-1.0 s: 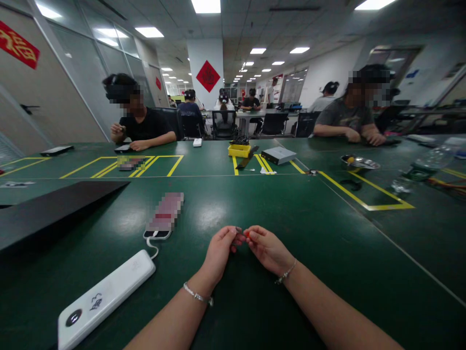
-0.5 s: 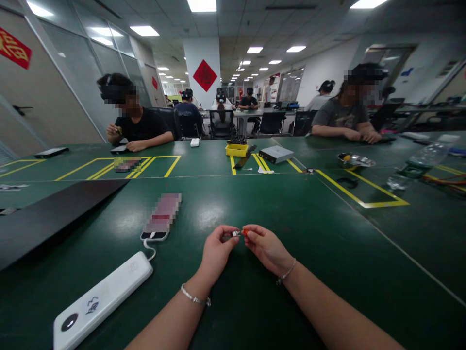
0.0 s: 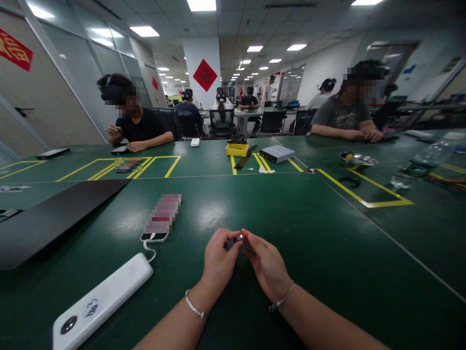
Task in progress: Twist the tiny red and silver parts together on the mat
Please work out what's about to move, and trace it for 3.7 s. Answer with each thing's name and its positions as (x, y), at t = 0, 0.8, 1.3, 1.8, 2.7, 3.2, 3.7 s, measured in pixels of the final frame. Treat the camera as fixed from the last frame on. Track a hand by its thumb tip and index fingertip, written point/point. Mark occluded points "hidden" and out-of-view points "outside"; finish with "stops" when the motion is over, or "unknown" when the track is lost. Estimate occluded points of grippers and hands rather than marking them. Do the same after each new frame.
tiny red plastic part: (244, 235) (281, 220) hidden hidden hidden hidden hidden
tiny silver metal part: (239, 237) (280, 224) hidden hidden hidden hidden hidden
left hand: (239, 242)/(240, 236) (239, 242)/(235, 227) (235, 242)/(237, 234) (237, 244)/(239, 233) (241, 251)/(247, 240) stops
right hand: (249, 235)/(243, 232) (284, 214)/(281, 213) unknown

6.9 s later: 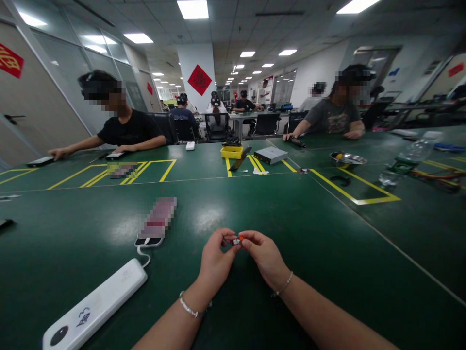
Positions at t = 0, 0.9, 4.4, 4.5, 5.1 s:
tiny red plastic part: (240, 238) (237, 239) (348, 227) stops
right hand: (241, 241)/(240, 236) (244, 244)/(238, 235) (366, 224)/(368, 226) (341, 223)/(340, 225) (280, 221)/(277, 214)

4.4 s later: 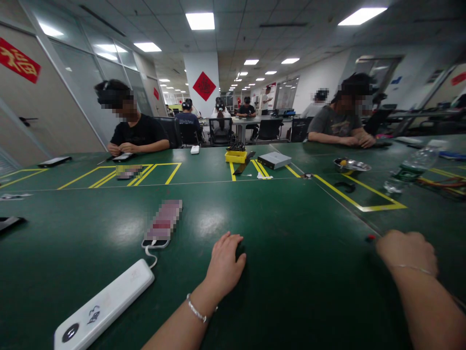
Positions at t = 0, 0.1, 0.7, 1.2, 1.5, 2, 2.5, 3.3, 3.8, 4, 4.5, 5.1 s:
tiny red plastic part: (371, 238) (371, 238) (371, 238) (314, 240) (289, 241) (257, 242) (258, 242) (247, 242) (247, 240) (251, 242) (248, 242) (258, 240)
tiny silver metal part: hidden hidden (237, 245) (233, 239) (235, 239) (244, 241) (246, 247) (243, 248) (242, 245) (246, 245) (248, 249) (257, 246)
left hand: (242, 256)/(244, 239) (245, 256)/(246, 241) (240, 246)/(243, 238) (236, 244)/(238, 231) (236, 243)/(241, 230) (245, 247)/(244, 238) (245, 253)/(246, 246) (243, 251)/(242, 249) (243, 249)/(242, 247) (249, 252)/(247, 251) (252, 255)/(253, 267) (250, 255)/(251, 263)
right hand: (372, 232)/(375, 234) (347, 230)/(346, 232) (285, 226)/(283, 219) (340, 230)/(335, 230) (275, 233)/(273, 230) (257, 245)/(254, 240) (258, 244)/(256, 240) (252, 257)/(246, 240) (251, 252)/(246, 238) (252, 246)/(249, 241) (253, 250)/(246, 243) (259, 246)/(258, 241)

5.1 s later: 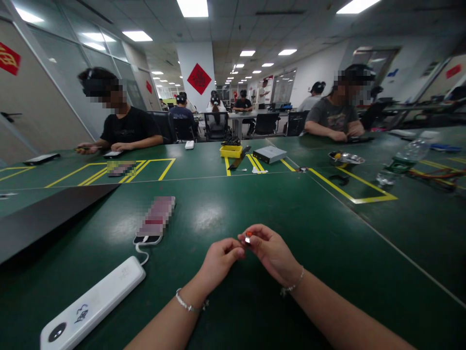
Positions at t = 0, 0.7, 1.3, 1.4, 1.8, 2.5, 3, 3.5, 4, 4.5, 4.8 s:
tiny red plastic part: (248, 234) (327, 240) (412, 247) (412, 247) (412, 247) (412, 247) (412, 247) (412, 247) hidden hidden hidden
tiny silver metal part: (248, 240) (327, 245) (411, 251) (411, 251) hidden hidden hidden hidden (233, 236) (227, 232) (225, 229)
left hand: (242, 250)/(243, 257) (229, 235)/(233, 244) (233, 241)/(234, 227) (235, 245)/(237, 229) (236, 249)/(239, 233) (235, 251)/(240, 237) (236, 251)/(242, 239) (247, 250)/(248, 240) (230, 233)/(234, 235) (227, 230)/(230, 232) (223, 228)/(228, 230)
right hand: (250, 240)/(250, 235) (392, 238)/(402, 244) (269, 231)/(266, 217) (247, 247)/(242, 230) (346, 219)/(359, 214) (399, 248)/(418, 248) (393, 239)/(404, 239) (251, 247)/(244, 241) (357, 221)/(367, 214) (379, 231)/(374, 232) (303, 221)/(301, 219)

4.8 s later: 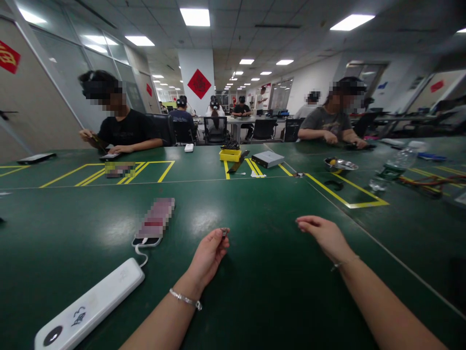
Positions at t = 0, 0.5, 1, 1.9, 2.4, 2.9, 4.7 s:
tiny red plastic part: hidden (250, 237) (249, 240) (243, 246) (270, 225) hidden hidden
tiny silver metal part: (225, 231) (231, 237) (239, 246) (238, 249) (269, 230) hidden hidden
left hand: (223, 230)/(228, 232) (235, 242)/(232, 235) (240, 252)/(238, 247) (238, 251)/(237, 248) (237, 249)/(232, 232) (227, 242)/(228, 238) (240, 260)/(244, 244)
right hand: (301, 224)/(298, 222) (251, 238)/(247, 239) (251, 237)/(248, 240) (253, 247)/(241, 246) (274, 223)/(273, 224) unknown

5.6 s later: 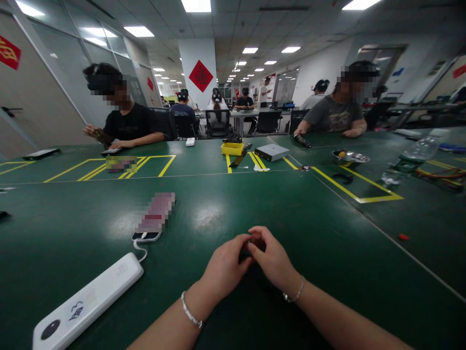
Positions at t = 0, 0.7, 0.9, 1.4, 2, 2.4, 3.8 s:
tiny red plastic part: (403, 237) hidden hidden hidden (250, 236) (250, 236) (239, 237)
tiny silver metal part: (300, 226) (236, 236) (236, 236) (240, 237) (241, 236) (244, 240) (237, 240)
left hand: (249, 258)/(254, 239) (238, 242)/(236, 233) (238, 243)/(237, 233) (240, 243)/(243, 232) (239, 243)/(241, 234) (242, 245)/(243, 240) (240, 244)/(239, 239)

